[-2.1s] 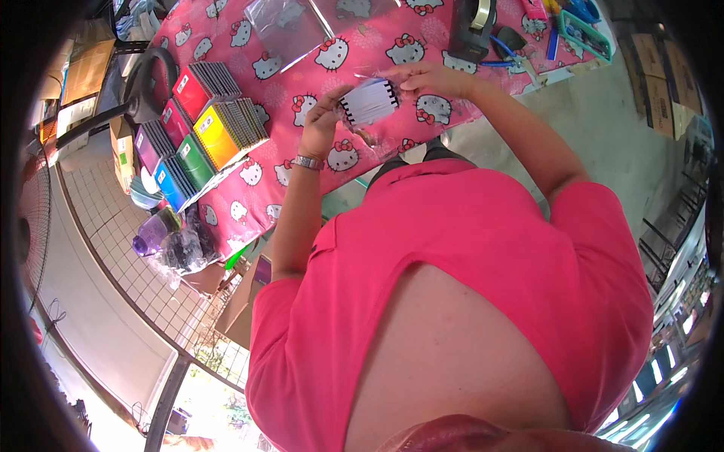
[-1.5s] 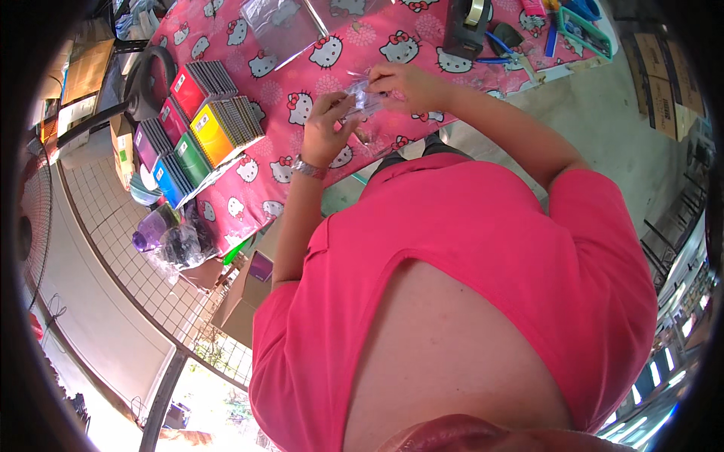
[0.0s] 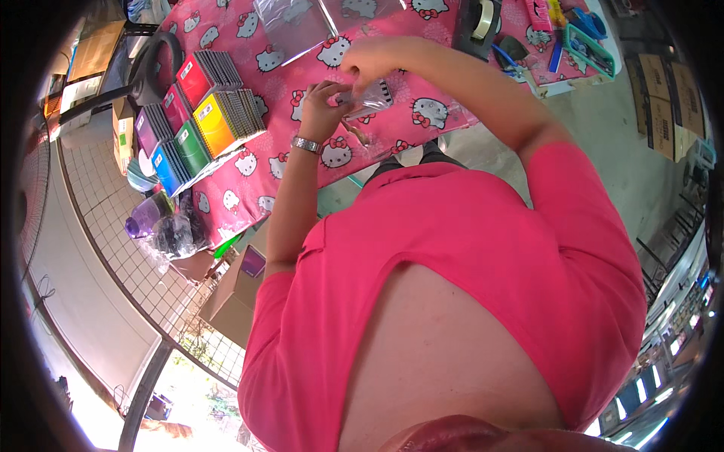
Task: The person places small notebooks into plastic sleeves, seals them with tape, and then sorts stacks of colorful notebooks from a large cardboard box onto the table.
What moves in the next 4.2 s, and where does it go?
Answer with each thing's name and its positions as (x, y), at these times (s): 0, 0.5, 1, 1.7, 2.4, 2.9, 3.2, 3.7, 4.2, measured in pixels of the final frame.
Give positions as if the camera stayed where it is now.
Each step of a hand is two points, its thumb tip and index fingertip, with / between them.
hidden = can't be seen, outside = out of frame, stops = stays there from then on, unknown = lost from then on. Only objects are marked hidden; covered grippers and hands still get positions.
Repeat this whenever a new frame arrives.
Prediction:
plastic-wrapped pack of small notebooks: (366, 99) (351, 107) (363, 100) (367, 96) (368, 98) (359, 95) (366, 92) (366, 93) (373, 97)
left hand: (355, 105)/(349, 86) (341, 134)/(329, 120) (352, 112)/(336, 86) (340, 95)/(349, 81) (358, 108)/(360, 87) (356, 106)/(351, 99) (358, 101)/(346, 96) (355, 98)/(350, 82) (361, 94)/(357, 81)
right hand: (353, 93)/(364, 74) (354, 117)/(327, 94) (377, 112)/(367, 71) (388, 87)/(373, 73) (385, 97)/(378, 85) (375, 96)/(378, 89) (415, 58)/(420, 48) (470, 83)/(469, 83) (374, 63)/(385, 42)

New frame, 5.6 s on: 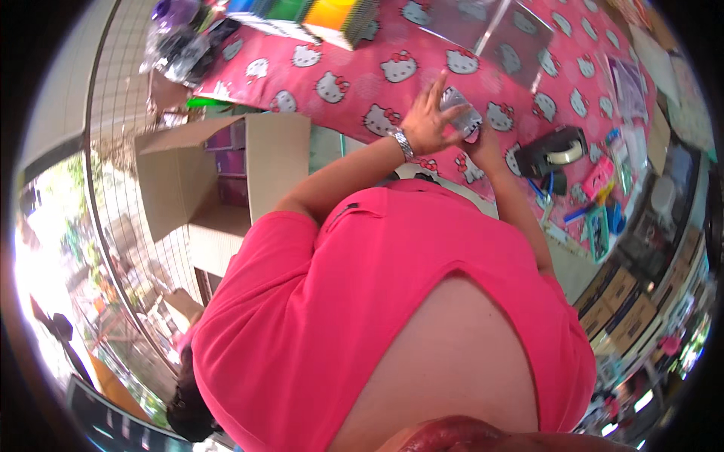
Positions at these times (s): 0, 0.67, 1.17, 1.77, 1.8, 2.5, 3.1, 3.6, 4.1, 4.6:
plastic-wrapped pack of small notebooks: (460, 114) (229, 173) hidden hidden hidden hidden hidden hidden hidden hidden
stack of assorted colored spiral notebooks: hidden hidden hidden hidden hidden outside outside (288, 36) (303, 82) (297, 89)
left hand: (459, 130)/(464, 99) (203, 163)/(205, 169) (160, 171)/(151, 182) outside outside outside outside (256, 34)/(280, 26) (269, 72)/(291, 64) (280, 80)/(294, 74)
right hand: (453, 134)/(467, 115) (394, 56)/(386, 52) outside outside outside outside outside outside (293, 31)/(285, 23) outside

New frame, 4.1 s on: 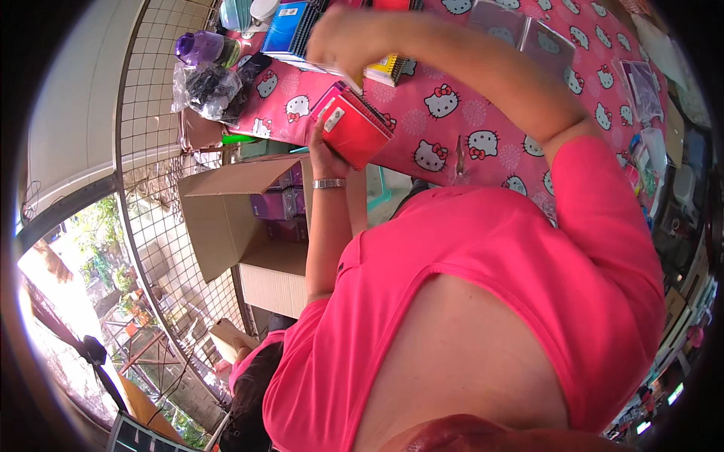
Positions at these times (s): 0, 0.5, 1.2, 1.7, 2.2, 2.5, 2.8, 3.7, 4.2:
stack of assorted colored spiral notebooks: (352, 125) (346, 133) (335, 128) (357, 121) (471, 125) (462, 135) (461, 127) (539, 183) (538, 185)
clear plastic sleeve: hidden hidden hidden hidden hidden hidden (487, 42) (487, 42) (535, 60)
left hand: (316, 117)/(336, 106) (329, 124)/(340, 116) (314, 120)/(326, 114) (311, 119)/(341, 105) (464, 144)/(461, 109) (463, 149)/(463, 109) (456, 149)/(462, 119) (519, 103)/(526, 92) (520, 61)/(520, 57)
right hand: (343, 78)/(331, 68) (346, 18)/outside (293, 28)/(323, 16) (358, 94)/(363, 60) (472, 147)/(489, 111) (463, 148)/(481, 116) (464, 152)/(488, 117) (526, 191)/(553, 180) (526, 193)/(555, 187)

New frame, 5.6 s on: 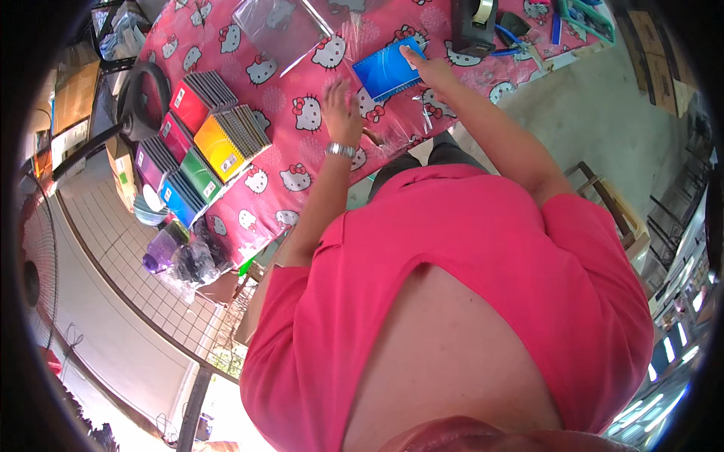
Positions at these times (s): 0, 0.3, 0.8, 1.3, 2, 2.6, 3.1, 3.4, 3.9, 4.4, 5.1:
stack of assorted colored spiral notebooks: (389, 70) (386, 70) (373, 80) (371, 79) (371, 81) (377, 75) (377, 77) (375, 80) (374, 75) (380, 74) (372, 75)
clear plastic sleeve: (379, 104) (381, 101) (373, 101) (370, 102) (371, 93) (377, 74) (363, 62) (370, 74) (377, 74) stops
left hand: (361, 102)/(351, 86) (371, 106)/(344, 89) (349, 123)/(338, 118) (377, 139)/(365, 120) (340, 121)/(335, 116) (414, 117)/(396, 85) (379, 97)/(370, 76) (340, 80)/(336, 65) (370, 90)/(358, 68) (363, 81)/(361, 77) (380, 93)/(367, 75)
right hand: (404, 50)/(410, 69) (397, 54)/(411, 72) (380, 60)/(399, 76) (377, 59)/(407, 59) (402, 84)/(401, 77) (421, 38)/(418, 31) (356, 44)/(351, 42) (387, 79)/(378, 73) (385, 70)/(372, 65) (380, 134)/(374, 102) (483, 41)/(476, 44)

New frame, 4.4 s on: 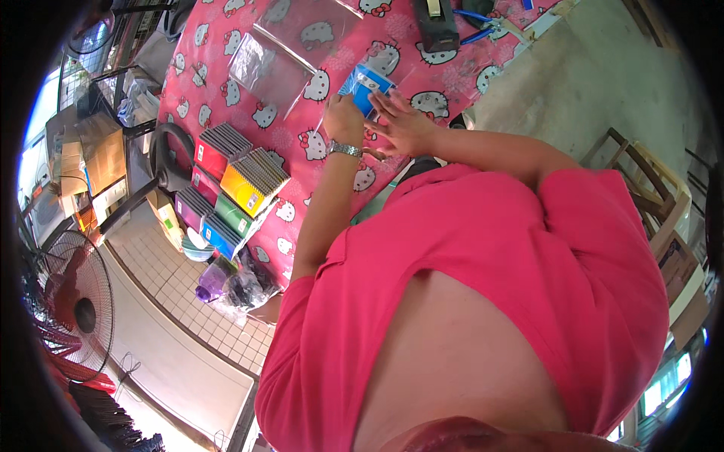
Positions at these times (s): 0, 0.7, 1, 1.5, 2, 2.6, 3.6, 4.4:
stack of assorted colored spiral notebooks: (365, 93) (360, 95) (355, 97) (355, 100) (365, 111) (371, 128) stops
clear plastic sleeve: (365, 93) (362, 91) (355, 97) (353, 102) (365, 111) (371, 126) stops
left hand: (352, 104)/(351, 100) (372, 110)/(355, 96) (357, 120)/(352, 101) (364, 123)/(355, 104) (387, 132)/(373, 103) (356, 132)/(353, 118) (369, 139)/(359, 137) (367, 137)/(353, 123)
right hand: (379, 149)/(366, 121) (449, 31)/(445, 36) (414, 75)/(415, 80) (371, 103)/(372, 90) (368, 92)/(365, 83) (380, 118)/(365, 110) (389, 90)/(390, 81) (366, 103)/(375, 97)

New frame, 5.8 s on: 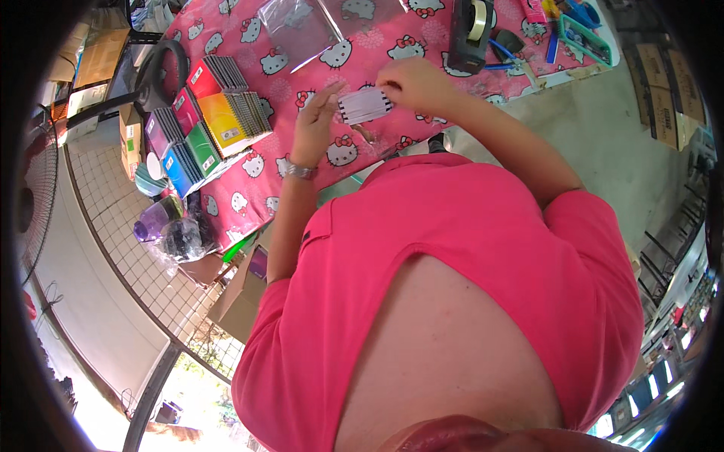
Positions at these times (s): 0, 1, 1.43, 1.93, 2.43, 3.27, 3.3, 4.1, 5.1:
stack of assorted colored spiral notebooks: (365, 105) (366, 107) (361, 101) (364, 101) (363, 100) (297, 173) (286, 191) (310, 292) hidden
clear plastic sleeve: (365, 105) (366, 107) (361, 101) (364, 101) (363, 100) (297, 173) (286, 191) (310, 292) hidden
left hand: (332, 102)/(334, 85) (349, 132)/(354, 108) (352, 112)/(344, 107) (353, 106)/(346, 90) (353, 104)/(341, 87) (317, 169)/(258, 179) (306, 189)/(250, 202) (314, 276)/(304, 293) (262, 256)/(267, 245)
right hand: (384, 93)/(381, 80) (386, 119)/(374, 104) (374, 97)/(373, 91) (478, 54)/(478, 57) (368, 78)/(379, 77) (333, 168)/(305, 152) (328, 177)/(299, 164) (303, 110)/(294, 104) (197, 92)/(200, 84)

